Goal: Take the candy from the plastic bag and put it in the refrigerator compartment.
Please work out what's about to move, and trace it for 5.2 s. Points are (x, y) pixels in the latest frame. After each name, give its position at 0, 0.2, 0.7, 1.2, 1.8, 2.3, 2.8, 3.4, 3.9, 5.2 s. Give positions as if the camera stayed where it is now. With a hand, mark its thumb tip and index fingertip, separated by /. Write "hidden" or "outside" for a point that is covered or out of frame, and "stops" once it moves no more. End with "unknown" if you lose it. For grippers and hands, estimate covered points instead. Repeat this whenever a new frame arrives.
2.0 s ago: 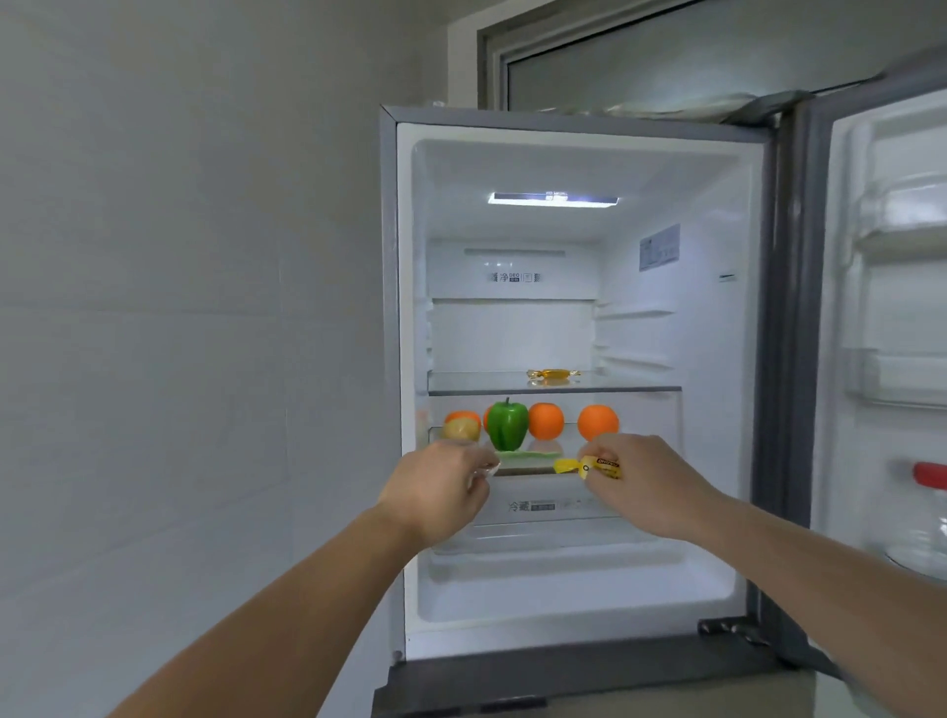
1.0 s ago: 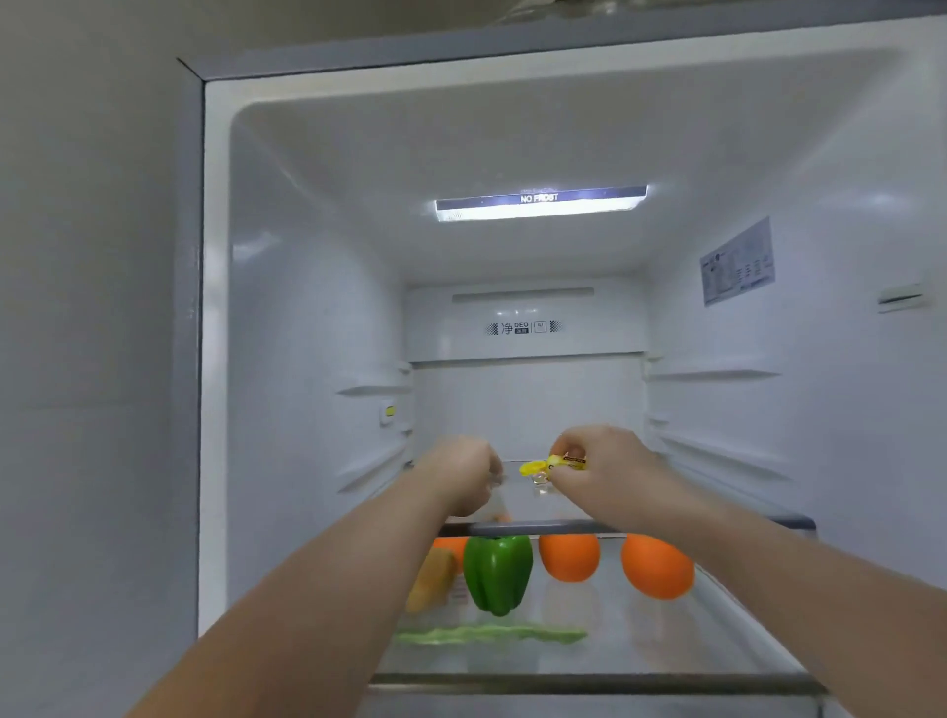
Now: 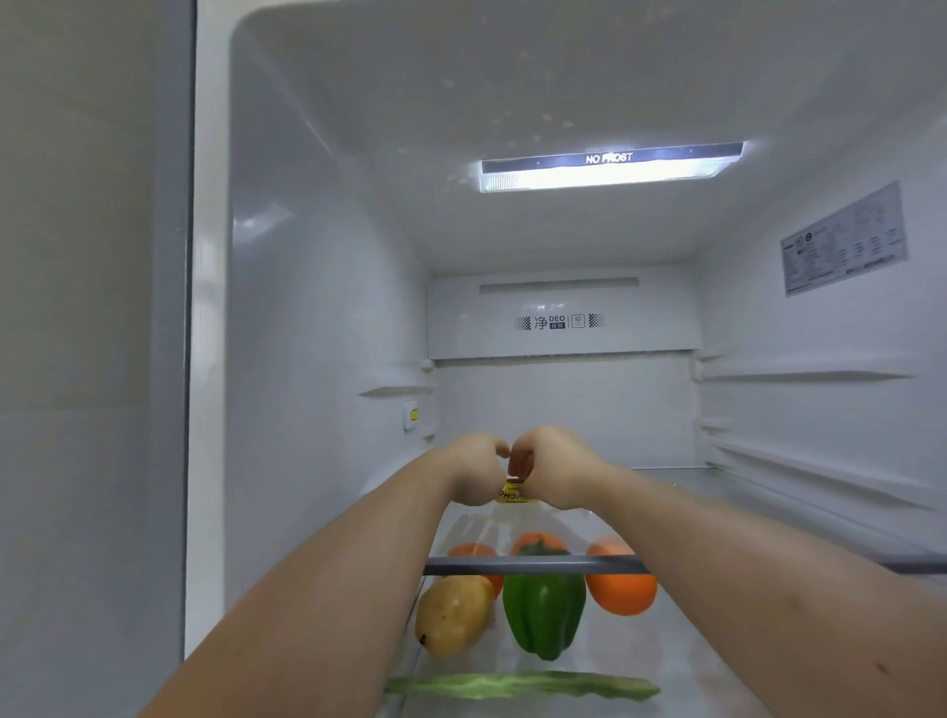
left hand: (478, 472)/(508, 445) (474, 475)/(506, 456) (527, 494)/(521, 486) (568, 590)/(556, 531) outside unknown
right hand: (526, 481)/(510, 472) (548, 474)/(520, 467) (616, 487)/(624, 480) (678, 574)/(693, 540) unknown

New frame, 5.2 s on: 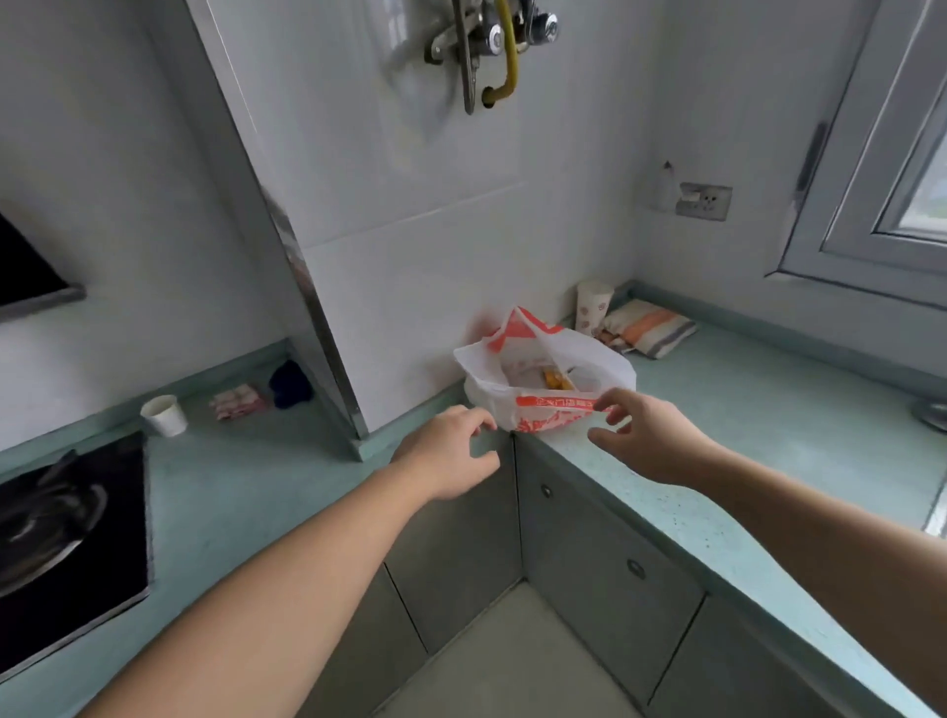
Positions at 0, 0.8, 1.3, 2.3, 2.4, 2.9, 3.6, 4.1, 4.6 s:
gold foil candy: (552, 379) (552, 379) (552, 379) (545, 361) (540, 355) (533, 313) (762, 354) hidden hidden
gold foil candy: hidden (561, 383) (561, 383) (571, 352) (573, 348) (576, 303) (909, 380) hidden hidden
left hand: (497, 451)/(496, 425) (518, 371)/(525, 367) (535, 371)/(544, 367) (547, 361)/(542, 361) (543, 351)/(540, 355) (538, 306)/(533, 312) (757, 356)/(758, 354) unknown
right hand: (585, 428)/(587, 405) (556, 365)/(542, 365) (569, 370)/(576, 359) (573, 352)/(575, 366) (565, 339)/(570, 355) (571, 309)/(575, 325) (897, 379)/(892, 414) unknown

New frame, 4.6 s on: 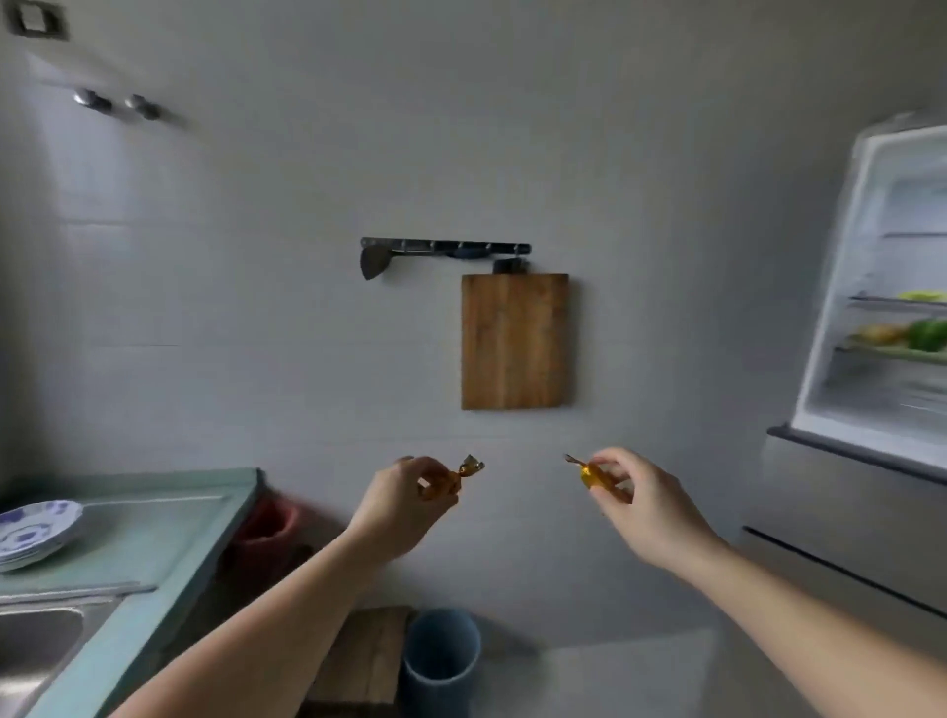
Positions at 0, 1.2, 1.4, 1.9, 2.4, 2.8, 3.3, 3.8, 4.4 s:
gold foil candy: (448, 478) (892, 400) (903, 370) (922, 334) (931, 284) (934, 281) (933, 296) (923, 296) (923, 296)
gold foil candy: (596, 475) outside outside outside outside outside outside stops
left hand: (460, 494)/(455, 477) (887, 401)/(902, 395) (900, 370)/(910, 359) (926, 338)/(932, 332) (921, 288)/(934, 274) (916, 284)/(936, 276) (913, 292)/(927, 293) (937, 282)/(944, 274) outside
right hand: (585, 481)/(585, 465) outside outside outside outside outside outside outside outside

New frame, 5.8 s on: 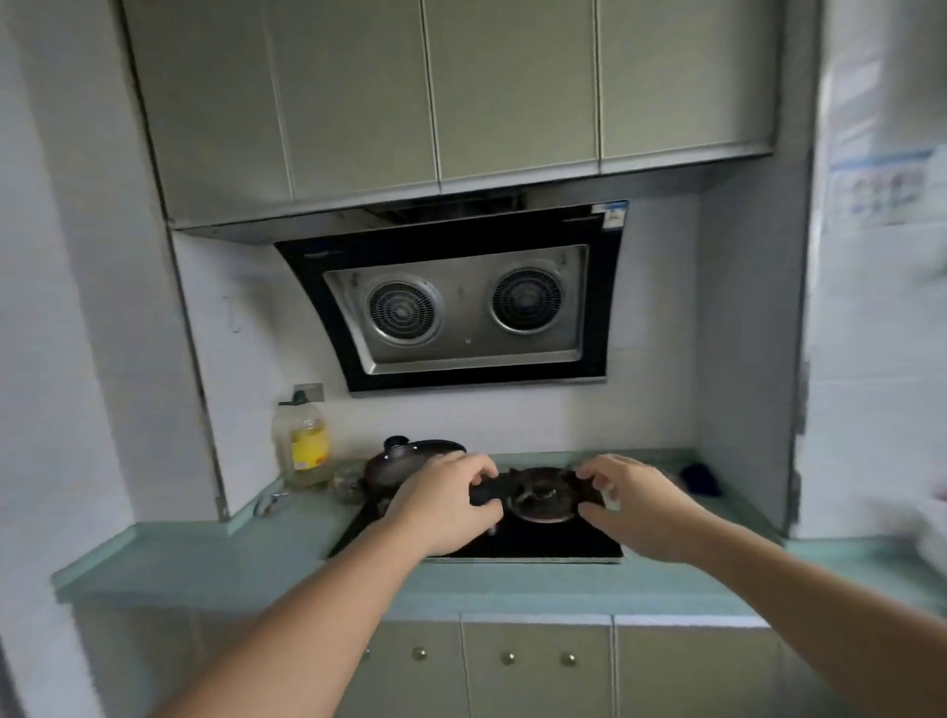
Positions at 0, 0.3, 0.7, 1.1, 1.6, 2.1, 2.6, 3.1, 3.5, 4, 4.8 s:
left hand: (502, 498)/(501, 474) (618, 493)/(618, 470) (766, 532)/(770, 510) (928, 550)/(929, 532) outside outside outside outside outside outside outside
right hand: (578, 501)/(573, 470) (723, 513)/(725, 487) (897, 572)/(905, 544) outside outside outside outside outside outside outside outside

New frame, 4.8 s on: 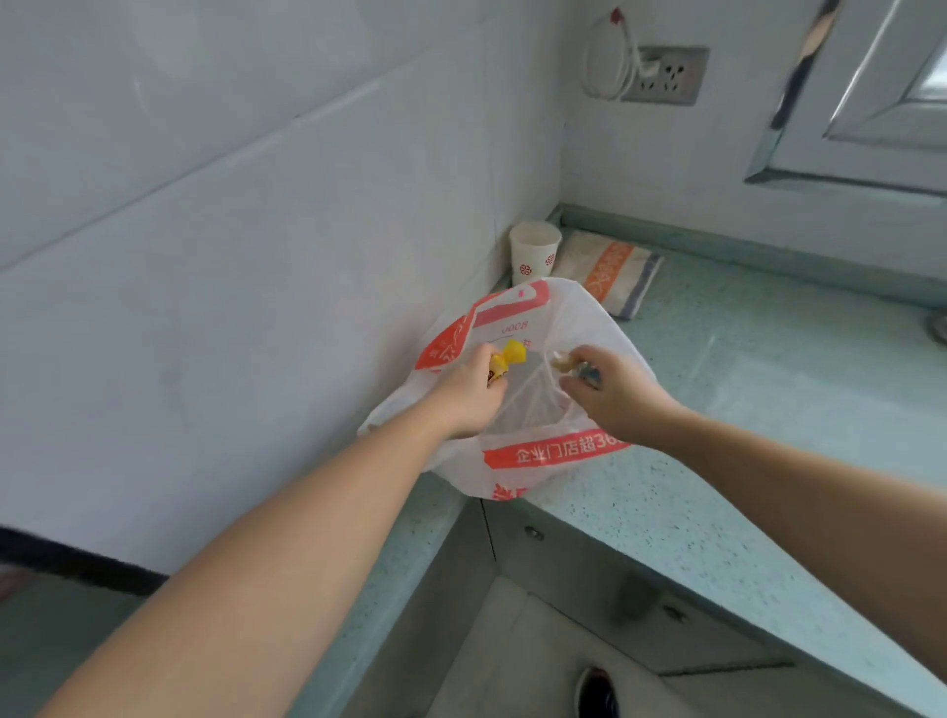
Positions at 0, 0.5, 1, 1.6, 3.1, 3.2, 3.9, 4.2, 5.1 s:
yellow wrapped candy: (502, 361) (612, 342) hidden hidden hidden hidden hidden hidden hidden
light blue wrapped candy: (583, 372) (819, 381) hidden hidden hidden hidden hidden hidden hidden
left hand: (505, 374)/(500, 358) (622, 342)/(622, 326) unknown
right hand: (562, 374)/(558, 368) (803, 379)/(781, 374) unknown

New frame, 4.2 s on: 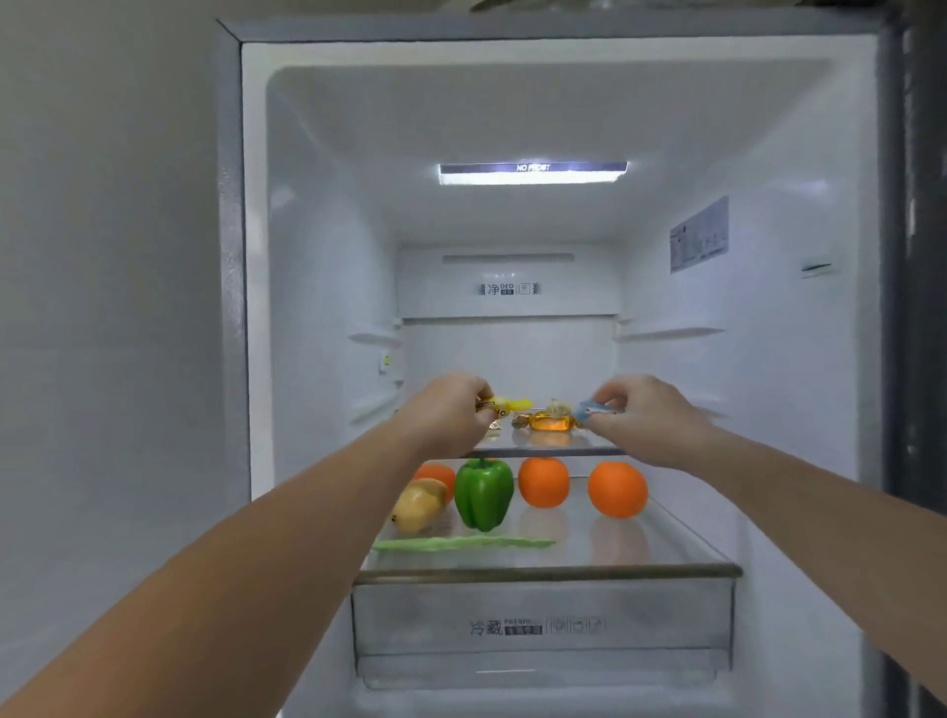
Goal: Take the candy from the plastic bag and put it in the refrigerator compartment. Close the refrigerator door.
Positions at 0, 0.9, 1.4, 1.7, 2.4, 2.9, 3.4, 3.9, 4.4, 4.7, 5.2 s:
yellow wrapped candy: (497, 406) (474, 424) (474, 424) (474, 424) hidden hidden hidden hidden hidden hidden hidden
light blue wrapped candy: (592, 412) (540, 428) (540, 428) (540, 428) hidden hidden hidden hidden hidden hidden hidden
left hand: (491, 406)/(489, 403) (483, 414)/(483, 411) (653, 582)/(667, 560) outside unknown
right hand: (584, 411)/(583, 406) (559, 420)/(556, 405) (723, 637)/(706, 569) unknown

